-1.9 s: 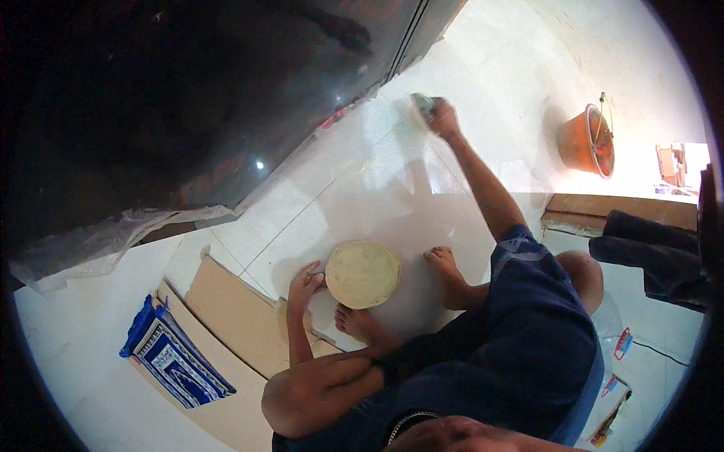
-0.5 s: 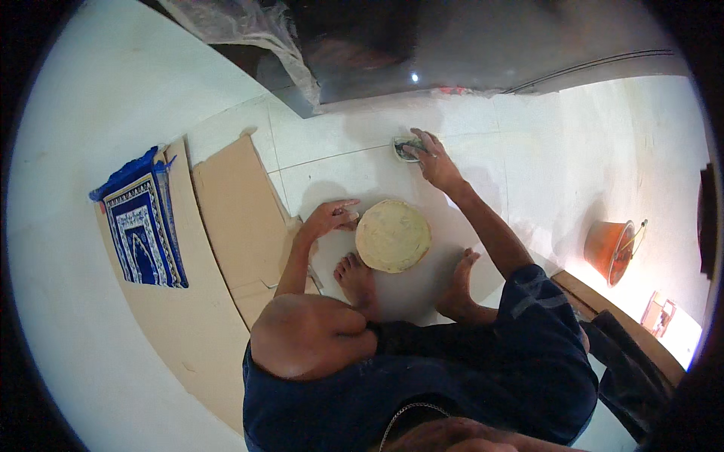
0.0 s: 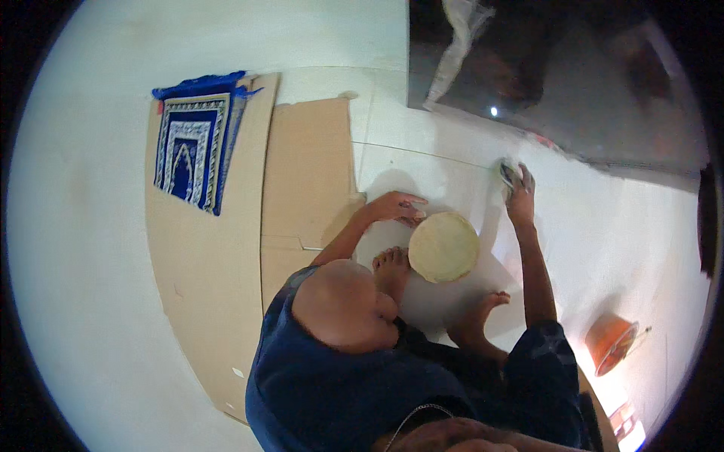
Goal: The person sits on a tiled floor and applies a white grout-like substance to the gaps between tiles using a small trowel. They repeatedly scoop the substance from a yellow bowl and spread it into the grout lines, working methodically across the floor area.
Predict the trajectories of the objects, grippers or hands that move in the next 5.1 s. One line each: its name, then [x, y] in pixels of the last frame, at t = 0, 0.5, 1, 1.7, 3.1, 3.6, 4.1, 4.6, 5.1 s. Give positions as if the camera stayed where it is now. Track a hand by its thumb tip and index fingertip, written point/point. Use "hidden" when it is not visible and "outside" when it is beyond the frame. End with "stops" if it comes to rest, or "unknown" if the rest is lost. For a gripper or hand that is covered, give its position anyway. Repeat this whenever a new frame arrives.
small grout trowel: [508, 176] [524, 181] [524, 187] [480, 181] [491, 176] [574, 202] [597, 222] [585, 219] [591, 214]
yellow bowl of grout: [443, 246] [443, 247] [440, 248] [441, 246] [441, 247] [441, 247] [429, 246] stops
left hand: [420, 214]/[426, 203] [420, 215]/[425, 203] [413, 213]/[420, 202] [413, 213]/[419, 201] [415, 211]/[420, 201] [414, 212]/[419, 200] [401, 211]/[406, 199] stops
right hand: [514, 187]/[507, 168] [522, 189]/[529, 177] [513, 198]/[530, 183] [489, 193]/[481, 177] [500, 189]/[490, 174] [571, 203]/[578, 200] [596, 222]/[600, 221] [582, 228]/[586, 223] [587, 216]/[592, 215]

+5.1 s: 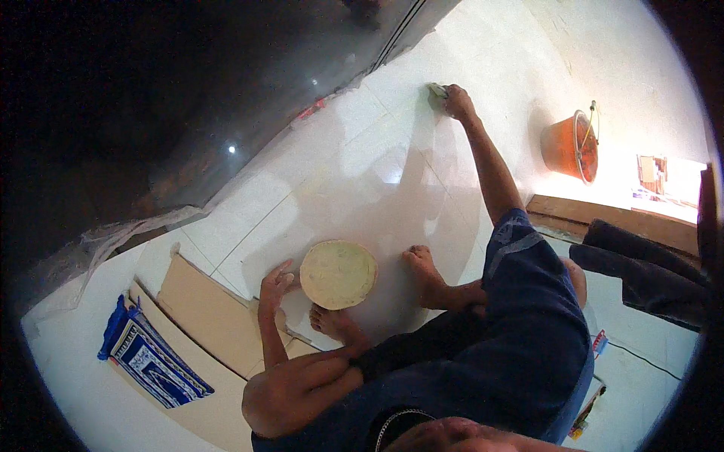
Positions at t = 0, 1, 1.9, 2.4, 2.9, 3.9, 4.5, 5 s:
small grout trowel: [438, 92] [452, 94] [422, 106] [436, 95] [417, 111] [302, 203] [290, 206] [286, 205]
right hand: [436, 99]/[440, 91] [450, 95]/[451, 88] [430, 112]/[426, 101] [437, 100]/[438, 91] [415, 120]/[415, 108] [322, 204]/[303, 202] [310, 204]/[294, 202] [307, 207]/[289, 204]

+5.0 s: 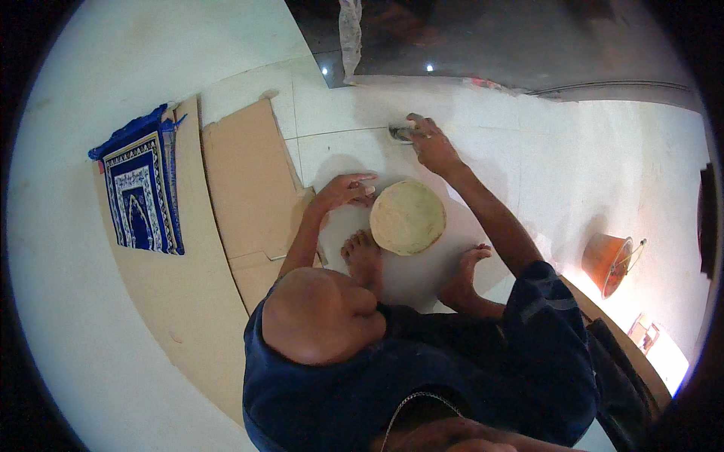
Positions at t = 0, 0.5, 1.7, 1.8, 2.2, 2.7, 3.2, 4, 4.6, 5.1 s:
small grout trowel: [400, 133] [485, 139] [391, 135] [380, 141] [376, 139] [486, 132] [559, 147] [520, 141] [426, 140] [518, 162]
left hand: [370, 189]/[375, 177] [370, 190]/[376, 177] [368, 190]/[375, 178] [370, 190]/[376, 178] [368, 189]/[374, 178] [365, 188]/[370, 178] [360, 190]/[364, 178] [361, 191]/[365, 180] [369, 202]/[372, 187] [376, 206]/[377, 193]
right hand: [417, 148]/[404, 134] [482, 151]/[487, 136] [407, 146]/[396, 133] [398, 152]/[387, 142] [393, 151]/[380, 141] [487, 141]/[491, 128] [557, 148]/[560, 144] [518, 152]/[522, 142] [427, 149]/[433, 136] [513, 167]/[521, 163]

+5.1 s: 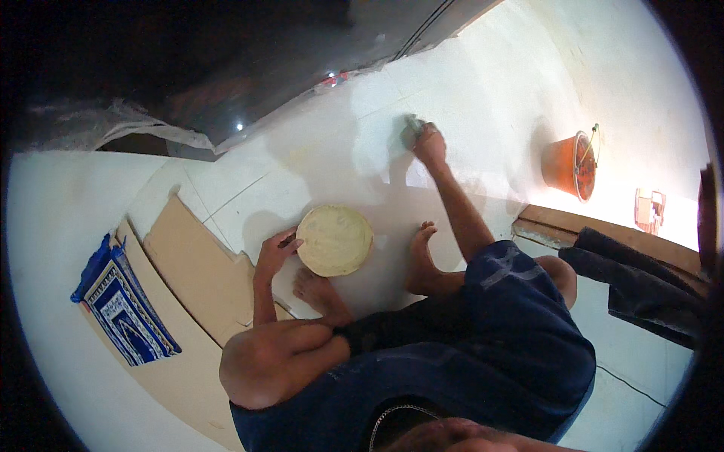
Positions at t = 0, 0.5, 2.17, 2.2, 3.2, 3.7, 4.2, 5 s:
small grout trowel: [415, 127] [392, 113] [423, 111] [425, 112] [450, 114] [420, 123] [425, 112] [470, 113]
right hand: [413, 134]/[419, 125] [393, 120]/[398, 104] [436, 124]/[434, 110] [432, 125]/[430, 111] [456, 120]/[454, 117] [424, 138]/[423, 129] [429, 121]/[434, 112] [475, 119]/[475, 115]

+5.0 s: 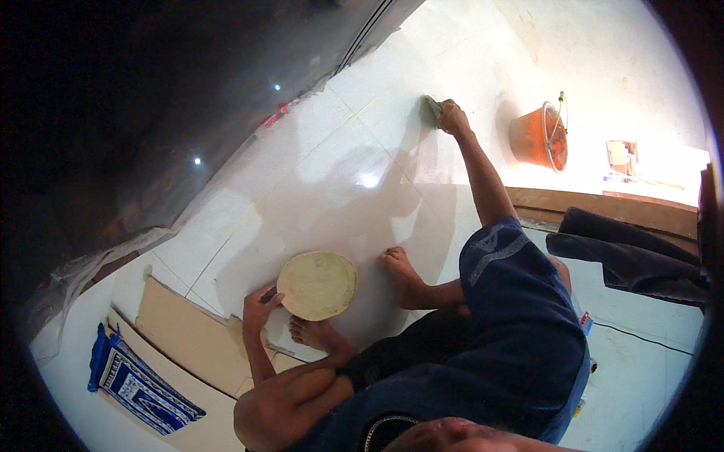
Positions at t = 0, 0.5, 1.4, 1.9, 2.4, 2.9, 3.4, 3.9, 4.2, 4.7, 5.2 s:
small grout trowel: [433, 108] [426, 125] [426, 104] [410, 115] [392, 126] [328, 182] [337, 240] [413, 113] [449, 94] [442, 108] [424, 132]
yellow bowl of grout: [317, 285] [319, 282] [317, 285] [318, 283] [316, 283] [298, 274] [285, 261] [283, 263] [281, 269] stops
left hand: [282, 295]/[279, 282] [283, 293]/[279, 282] [284, 297]/[276, 285] [284, 295]/[278, 283] [281, 293]/[276, 284] [264, 286]/[259, 280] [247, 279]/[244, 273] [247, 281]/[243, 276] [243, 283]/[241, 278] stops
right hand: [440, 115]/[438, 110] [434, 125]/[433, 117] [431, 108]/[429, 106] [416, 122]/[414, 115] [394, 137]/[393, 127] [338, 193]/[319, 175] [360, 242]/[336, 250] [422, 121]/[415, 108] [453, 99]/[454, 93] [450, 114]/[448, 107] [434, 136]/[433, 129]

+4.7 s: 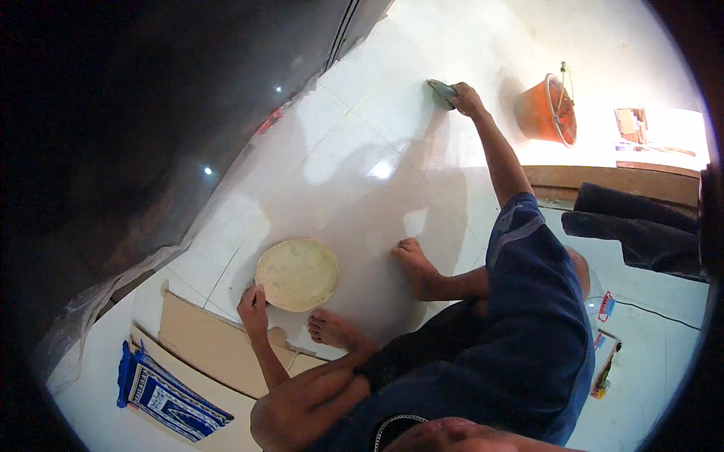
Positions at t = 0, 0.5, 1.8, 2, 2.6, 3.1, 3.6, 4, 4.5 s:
small grout trowel: [442, 92] [426, 119] [426, 85] [423, 89] [409, 100] [396, 110] [326, 213] [347, 242] [380, 153]
right hand: [451, 96]/[448, 90] [437, 121]/[435, 114] [434, 91]/[431, 85] [432, 93]/[429, 86] [418, 106]/[417, 100] [402, 117]/[403, 110] [346, 221]/[316, 218] [373, 237]/[351, 243] [393, 158]/[381, 146]

